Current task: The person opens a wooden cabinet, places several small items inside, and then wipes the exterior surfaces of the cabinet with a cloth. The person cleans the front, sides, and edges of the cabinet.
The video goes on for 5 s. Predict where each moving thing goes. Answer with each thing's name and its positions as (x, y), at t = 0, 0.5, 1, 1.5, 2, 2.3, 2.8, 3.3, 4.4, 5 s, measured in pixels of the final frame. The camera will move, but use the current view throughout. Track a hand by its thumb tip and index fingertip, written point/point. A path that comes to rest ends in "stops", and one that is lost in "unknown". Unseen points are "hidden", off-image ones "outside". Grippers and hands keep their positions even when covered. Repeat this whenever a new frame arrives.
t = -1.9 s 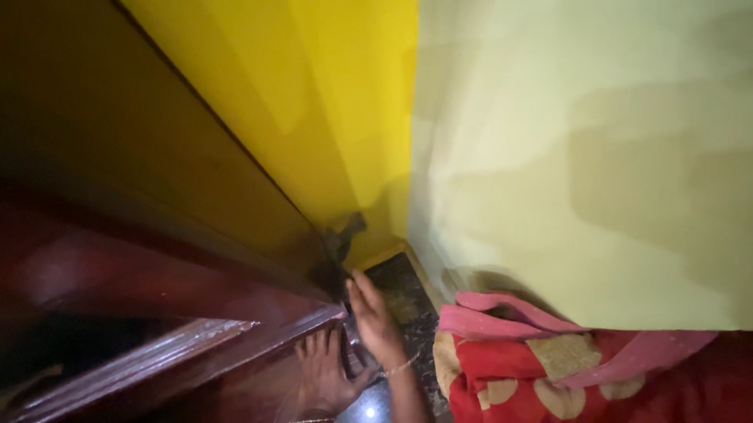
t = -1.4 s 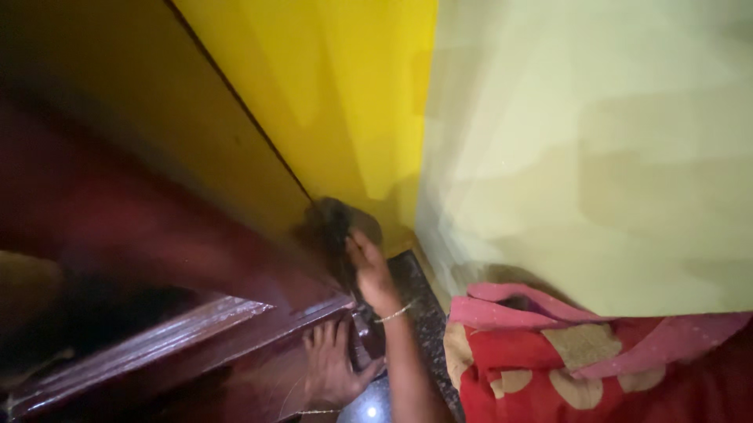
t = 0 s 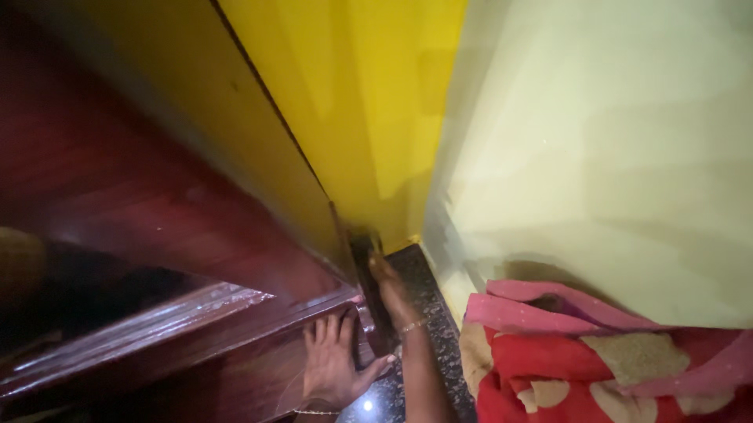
dark grey cloth: (364, 261) (385, 317) (362, 247) (360, 234) (384, 313) (359, 232) (377, 290) (370, 297) (361, 244) (361, 246)
right hand: (374, 267)/(369, 264) (375, 294)/(372, 289) (367, 270)/(366, 255) (362, 260)/(358, 239) (390, 326)/(390, 302) (363, 253)/(363, 237) (375, 295)/(375, 281) (376, 297)/(369, 279) (370, 249)/(370, 235) (367, 264)/(366, 241)

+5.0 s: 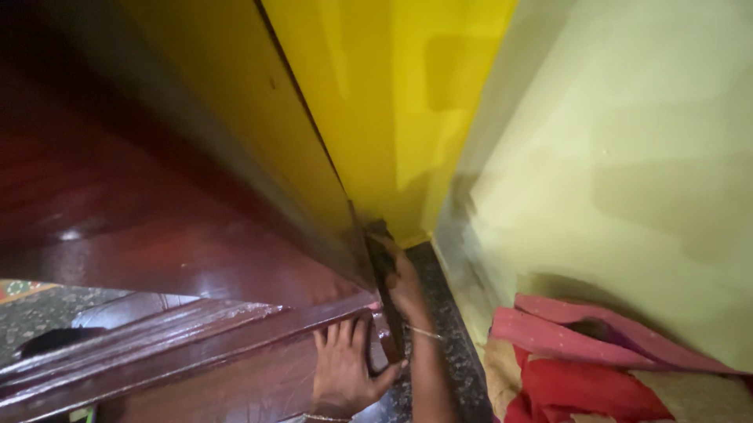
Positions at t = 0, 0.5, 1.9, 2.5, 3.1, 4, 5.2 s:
dark grey cloth: (379, 247) (400, 301) (400, 322) (412, 371) (375, 322) hidden hidden
left hand: (399, 365)/(364, 312) (400, 366)/(363, 311) (400, 361)/(361, 311) (397, 360)/(365, 307) (337, 407)/(329, 362) unknown
right hand: (383, 266)/(384, 242) (390, 292)/(393, 280) (402, 320)/(397, 306) (427, 375)/(426, 361) (399, 300)/(400, 278) unknown

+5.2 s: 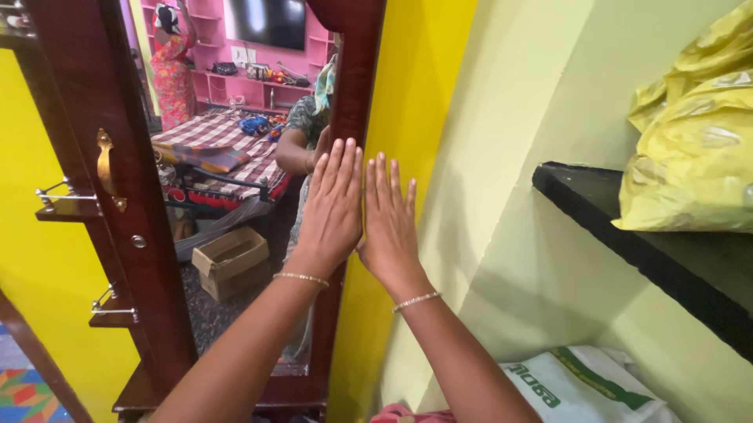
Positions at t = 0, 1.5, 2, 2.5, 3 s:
left hand: (355, 192)/(357, 147) (355, 198)/(357, 151) (358, 199)/(348, 151) (355, 204)/(350, 159) (354, 216)/(350, 170)
right hand: (361, 238)/(373, 162) (358, 237)/(367, 155) (349, 247)/(370, 157) (350, 261)/(364, 164) (350, 264)/(362, 167)

